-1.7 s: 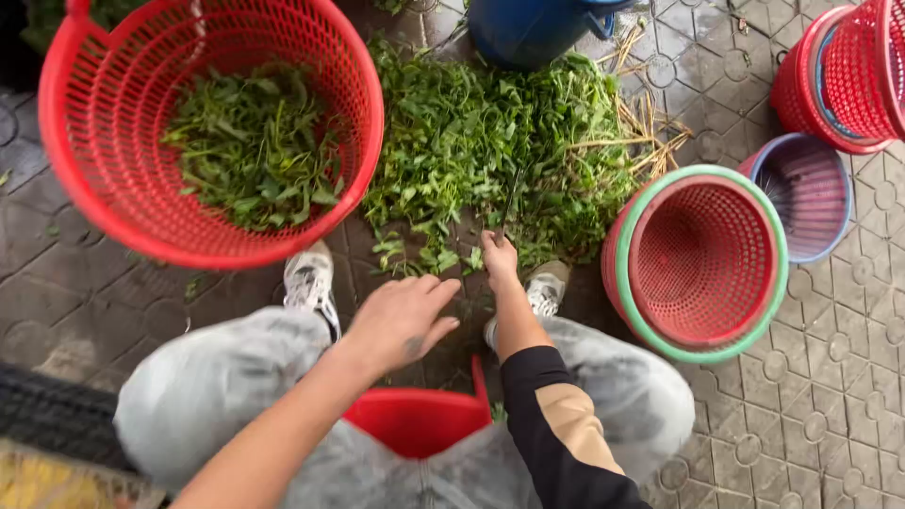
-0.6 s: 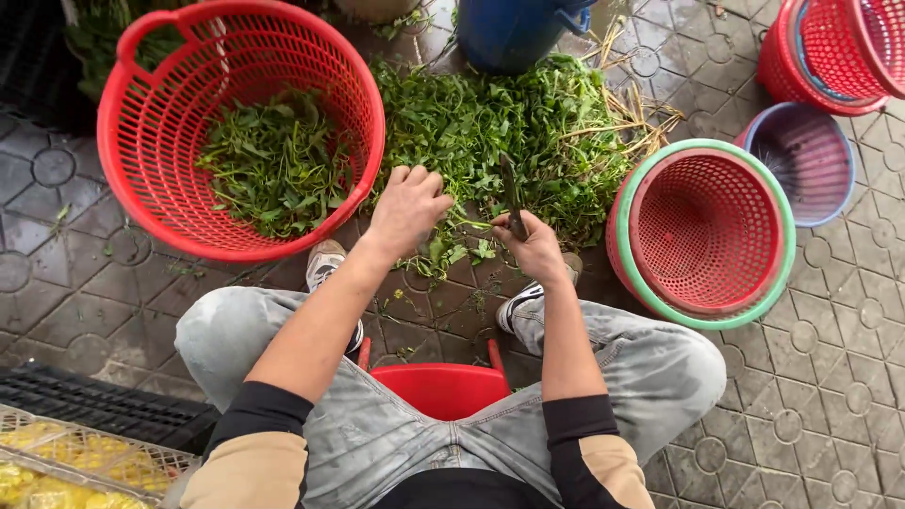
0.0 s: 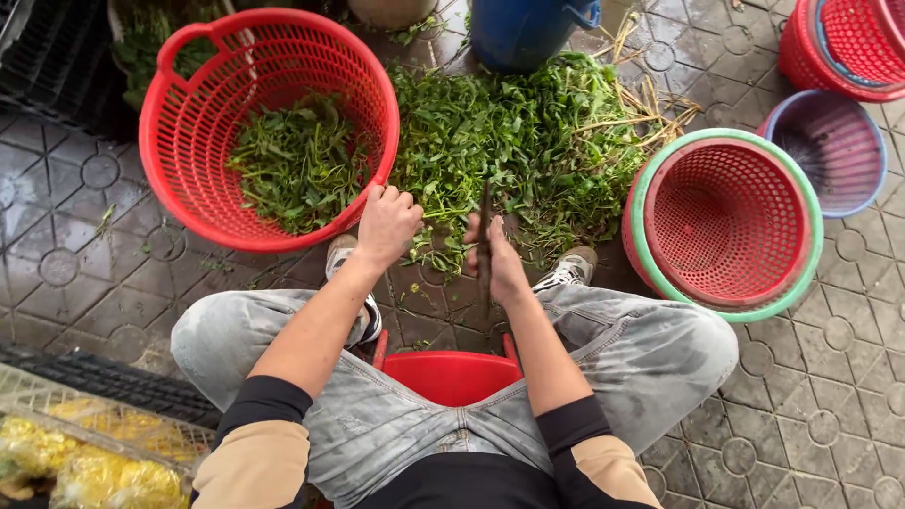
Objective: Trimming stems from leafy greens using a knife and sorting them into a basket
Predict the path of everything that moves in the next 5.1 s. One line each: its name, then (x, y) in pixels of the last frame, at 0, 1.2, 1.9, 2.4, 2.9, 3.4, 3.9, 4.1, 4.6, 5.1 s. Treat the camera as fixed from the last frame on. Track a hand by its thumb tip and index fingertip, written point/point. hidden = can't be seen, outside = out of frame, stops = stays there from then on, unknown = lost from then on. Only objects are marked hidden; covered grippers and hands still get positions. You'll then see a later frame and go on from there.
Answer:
knife with dark handle: (485, 247) (490, 232) (471, 224) (481, 210) (515, 229) (466, 193) (478, 240) (481, 229) (474, 251) (502, 233)
left hand: (420, 226)/(412, 215) (447, 224)/(450, 223) (342, 194)/(324, 150) (421, 189)/(417, 193) (362, 190)/(361, 148) (365, 207)/(365, 169) (384, 218)/(385, 195) (401, 213)/(403, 209) (435, 222)/(430, 227) (410, 184)/(393, 205)
right hand: (495, 220)/(466, 218) (455, 224)/(460, 215) (451, 228)/(453, 227) (456, 219)/(460, 217) (508, 218)/(522, 217) (452, 181)/(454, 185) (458, 244)/(459, 240) (463, 232)/(462, 231) (484, 211)/(453, 226) (489, 226)/(497, 233)

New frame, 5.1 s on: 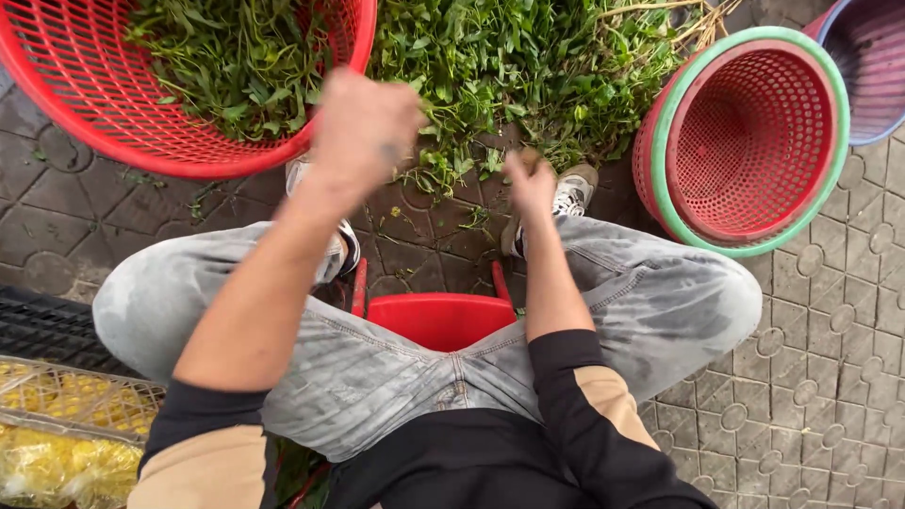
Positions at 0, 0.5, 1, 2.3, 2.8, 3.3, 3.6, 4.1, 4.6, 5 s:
knife with dark handle: (520, 163) (459, 215) (505, 177) (453, 174) (500, 176) (493, 200) (536, 194) (493, 183) (502, 157) (517, 176)
leafy green sprig: hidden hidden hidden hidden (443, 160) (476, 159) (482, 159) hidden hidden hidden
left hand: (421, 105)/(399, 134) outside (465, 170)/(466, 162) (359, 143)/(342, 73) (417, 142)/(414, 142) (464, 158)/(460, 154) (480, 170)/(478, 165) (277, 71)/outside (373, 113)/(367, 78) (483, 158)/(474, 157)
right hand: (507, 154)/(513, 160) (459, 224)/(466, 222) (481, 156)/(483, 157) (442, 189)/(449, 191) (463, 177)/(471, 167) (501, 163)/(474, 171) (598, 141)/(567, 153) (480, 158)/(481, 156) (482, 134)/(481, 139) (505, 137)/(505, 141)

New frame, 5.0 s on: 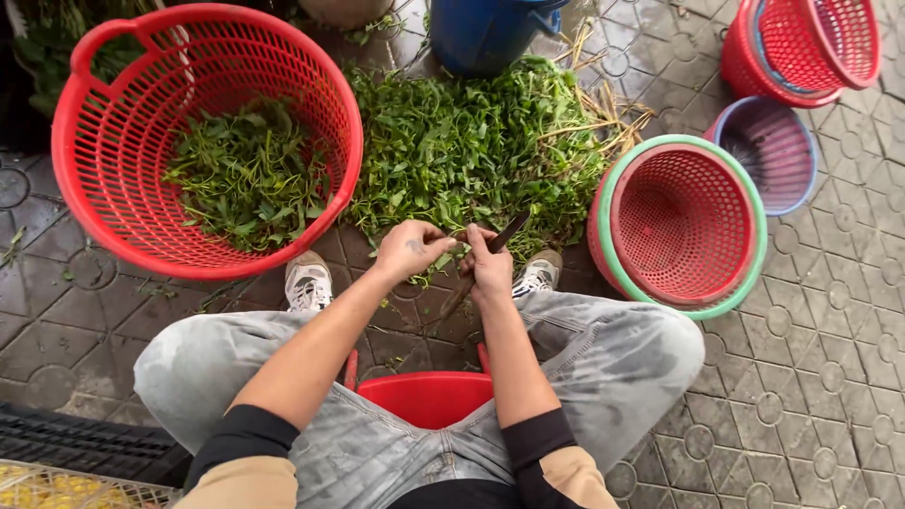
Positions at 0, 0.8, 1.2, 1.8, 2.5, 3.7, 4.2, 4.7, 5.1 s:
knife with dark handle: (484, 257) (490, 276) (478, 242) (475, 253) (445, 278) (486, 258) (461, 263) (475, 268) (496, 263)
left hand: (451, 242)/(444, 243) (294, 187)/(258, 172) (336, 235)/(320, 181) (395, 212)/(395, 198) (421, 250)/(415, 256) (405, 237)/(404, 231) (426, 251)/(429, 253) (439, 242)/(438, 245) (424, 236)/(423, 241)
right hand: (469, 227)/(471, 230) (515, 241)/(503, 246) (465, 241)/(464, 241) (454, 236)/(460, 237) (436, 249)/(429, 241) (461, 242)/(459, 241) (459, 242)/(448, 235) (444, 247)/(453, 238) (486, 239)/(487, 242)

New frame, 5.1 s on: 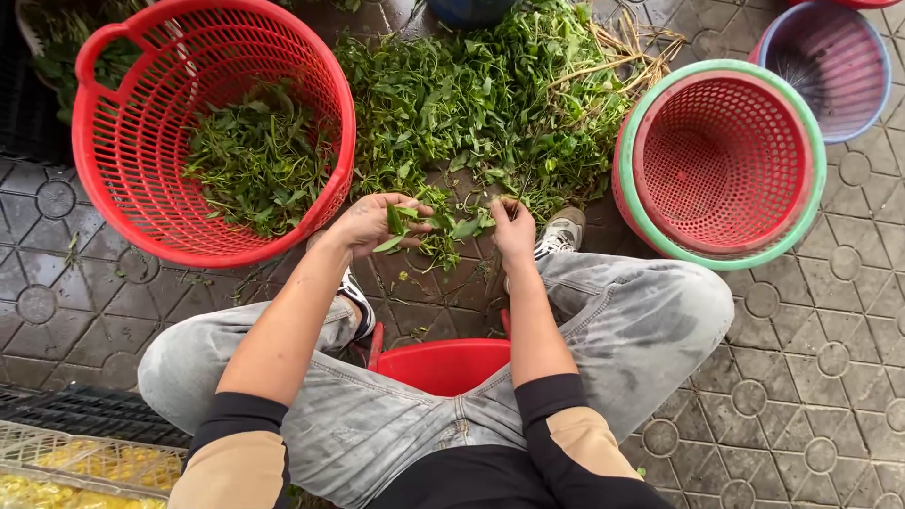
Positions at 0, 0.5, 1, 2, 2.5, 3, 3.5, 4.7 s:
knife with dark handle: (506, 226) (499, 239) (500, 234) (466, 266) (493, 276) (480, 263) (465, 245) (450, 205)
bushy leafy green sprig: (441, 222) (492, 234) (478, 225) hidden hidden hidden hidden hidden
leafy green sprig: hidden hidden hidden hidden hidden (443, 257) (450, 213) hidden
left hand: (421, 204)/(422, 210) (329, 176)/(314, 145) (457, 220)/(456, 239) (310, 183)/(293, 154) (359, 196)/(350, 170) (366, 191)/(363, 168) (440, 217)/(444, 217) (335, 208)/(318, 166)
right hand: (494, 202)/(496, 205) (499, 209)/(495, 211) (507, 201)/(500, 202) (453, 239)/(470, 249) (475, 253)/(479, 250) (453, 253)/(459, 257) (443, 231)/(452, 237) (439, 209)/(445, 210)

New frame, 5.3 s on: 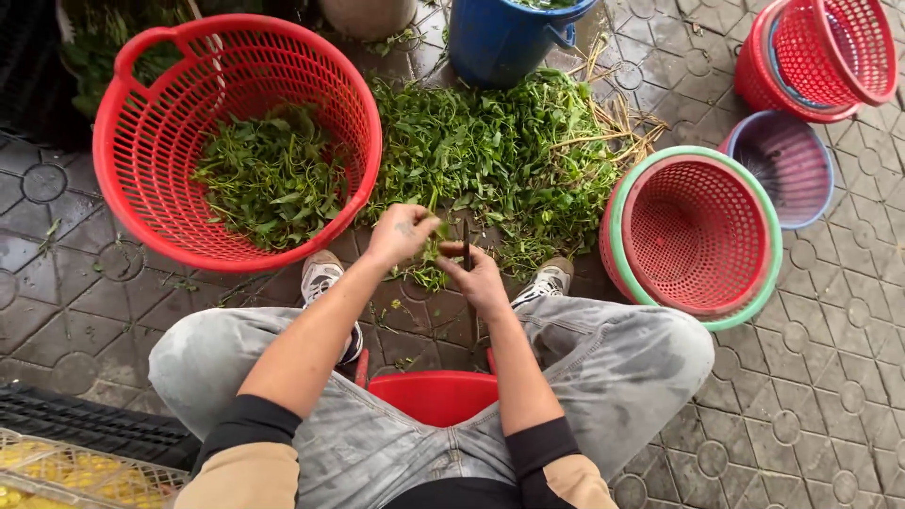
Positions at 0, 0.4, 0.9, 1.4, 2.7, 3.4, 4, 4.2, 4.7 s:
knife with dark handle: (468, 264) (469, 273) (469, 276) (460, 211) (514, 267) (533, 263) (453, 224) (457, 223) (501, 240)
leafy green sprig: (440, 236) (444, 267) hidden hidden hidden hidden hidden hidden hidden
leafy green sprig: hidden hidden hidden hidden hidden hidden hidden (444, 214) (463, 231)
left hand: (439, 223)/(437, 231) (443, 255)/(431, 260) (327, 189)/(287, 138) (359, 234)/(350, 181) (420, 242)/(411, 247) (358, 236)/(353, 183) (364, 247)/(360, 199) (357, 237)/(349, 188) (460, 229)/(450, 223)
right hand: (432, 261)/(440, 246) (454, 238)/(453, 235) (468, 238)/(472, 246) (442, 207)/(445, 207) (492, 242)/(500, 233) (539, 226)/(546, 223) (442, 218)/(450, 210) (452, 218)/(454, 218) (473, 226)/(472, 223)

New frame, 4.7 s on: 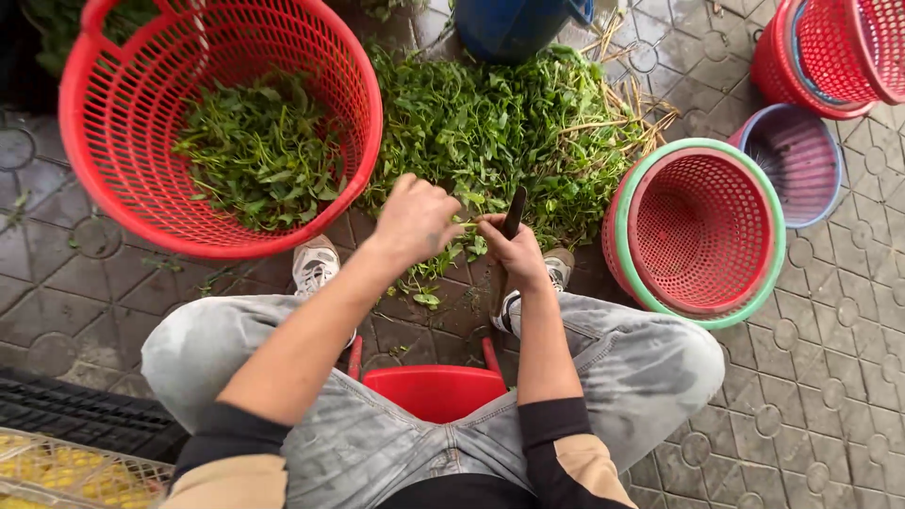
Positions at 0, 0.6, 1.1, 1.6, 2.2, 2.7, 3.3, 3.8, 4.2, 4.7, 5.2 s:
knife with dark handle: (508, 240) (487, 272) (448, 245) (495, 250) (464, 281) (447, 253) (442, 253) (477, 270) (482, 272) (494, 276) (501, 188)
leafy green sprig: (468, 229) (437, 231) hidden hidden hidden hidden hidden hidden hidden hidden hidden
leafy green sprig: hidden hidden hidden (448, 224) (444, 257) hidden hidden hidden hidden hidden hidden
leafy green sprig: hidden hidden hidden hidden hidden hidden (412, 233) (453, 240) (444, 238) (433, 244) hidden
left hand: (466, 228)/(455, 220) (417, 235)/(412, 236) (348, 221)/(338, 168) (420, 207)/(410, 206) (438, 256)/(429, 260) (343, 228)/(321, 168) (363, 244)/(358, 188) (448, 239)/(451, 228) (432, 240)/(435, 239) (420, 250)/(424, 249) (207, 148)/(181, 113)
right hand: (479, 224)/(478, 220) (528, 218)/(507, 232) (443, 205)/(458, 204) (479, 213)/(478, 209) (483, 227)/(473, 230) (433, 221)/(439, 220) (424, 230)/(437, 228) (458, 239)/(464, 240) (496, 234)/(464, 228) (552, 243)/(522, 254) (497, 145)/(502, 151)

